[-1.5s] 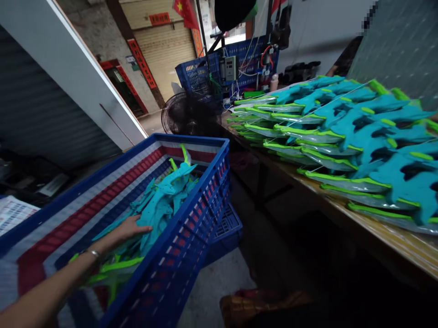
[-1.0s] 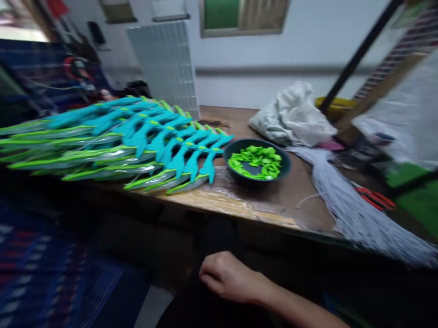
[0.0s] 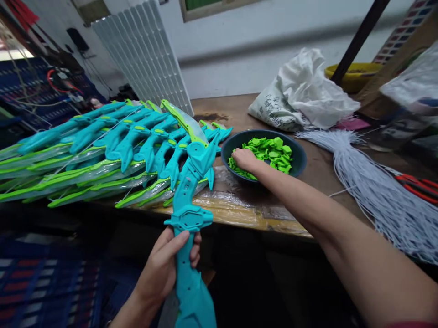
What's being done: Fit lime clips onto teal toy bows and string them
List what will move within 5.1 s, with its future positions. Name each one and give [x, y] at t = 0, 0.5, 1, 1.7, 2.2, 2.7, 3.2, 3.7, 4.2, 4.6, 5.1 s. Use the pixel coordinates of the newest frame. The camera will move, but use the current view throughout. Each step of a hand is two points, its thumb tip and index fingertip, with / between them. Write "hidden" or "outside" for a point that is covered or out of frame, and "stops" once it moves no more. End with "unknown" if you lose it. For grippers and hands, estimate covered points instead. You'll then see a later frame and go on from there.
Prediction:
teal toy bow with lime tips: [188, 220] [179, 236] [182, 240] [198, 258] [203, 275] [200, 263] [181, 254] [161, 244] [219, 314] outside outside
lime plastic clip: hidden [240, 153] [225, 195] [201, 269] [213, 280] [207, 266] hidden hidden hidden hidden hidden
lime plastic clip: hidden hidden hidden hidden hidden hidden hidden [232, 189] outside outside outside
left hand: [189, 229]/[193, 233] [172, 238]/[186, 248] [174, 241]/[188, 249] [199, 270]/[203, 260] [211, 282]/[209, 269] [209, 271]/[203, 262] unknown
right hand: [230, 164]/[232, 157] [233, 157]/[236, 154] [225, 197]/[229, 192] [211, 269]/[207, 272] [212, 286]/[213, 261] [205, 274]/[210, 258] [261, 160]/[268, 158] [236, 187]/[233, 181] outside outside outside

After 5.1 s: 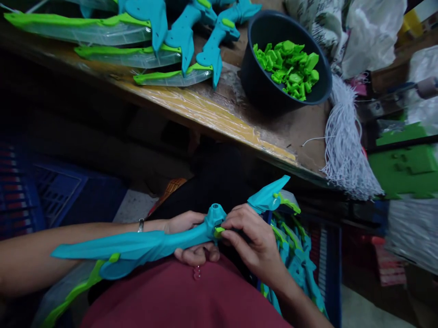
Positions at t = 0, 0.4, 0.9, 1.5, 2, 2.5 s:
teal toy bow with lime tips: [214, 223] [216, 234] [214, 247] [212, 245] [211, 233] [208, 234]
lime plastic clip: [219, 232] [220, 243] [223, 257] [222, 253] [217, 248] [212, 243]
left hand: [217, 215]/[214, 262] [217, 221]/[220, 254] [217, 227]/[207, 253] [215, 228]/[208, 256] [212, 227]/[206, 250] [210, 228]/[203, 250]
right hand: [225, 230]/[222, 230] [225, 242]/[219, 218] [219, 262]/[214, 241] [221, 256]/[213, 242] [221, 248]/[216, 244] [213, 251]/[213, 244]

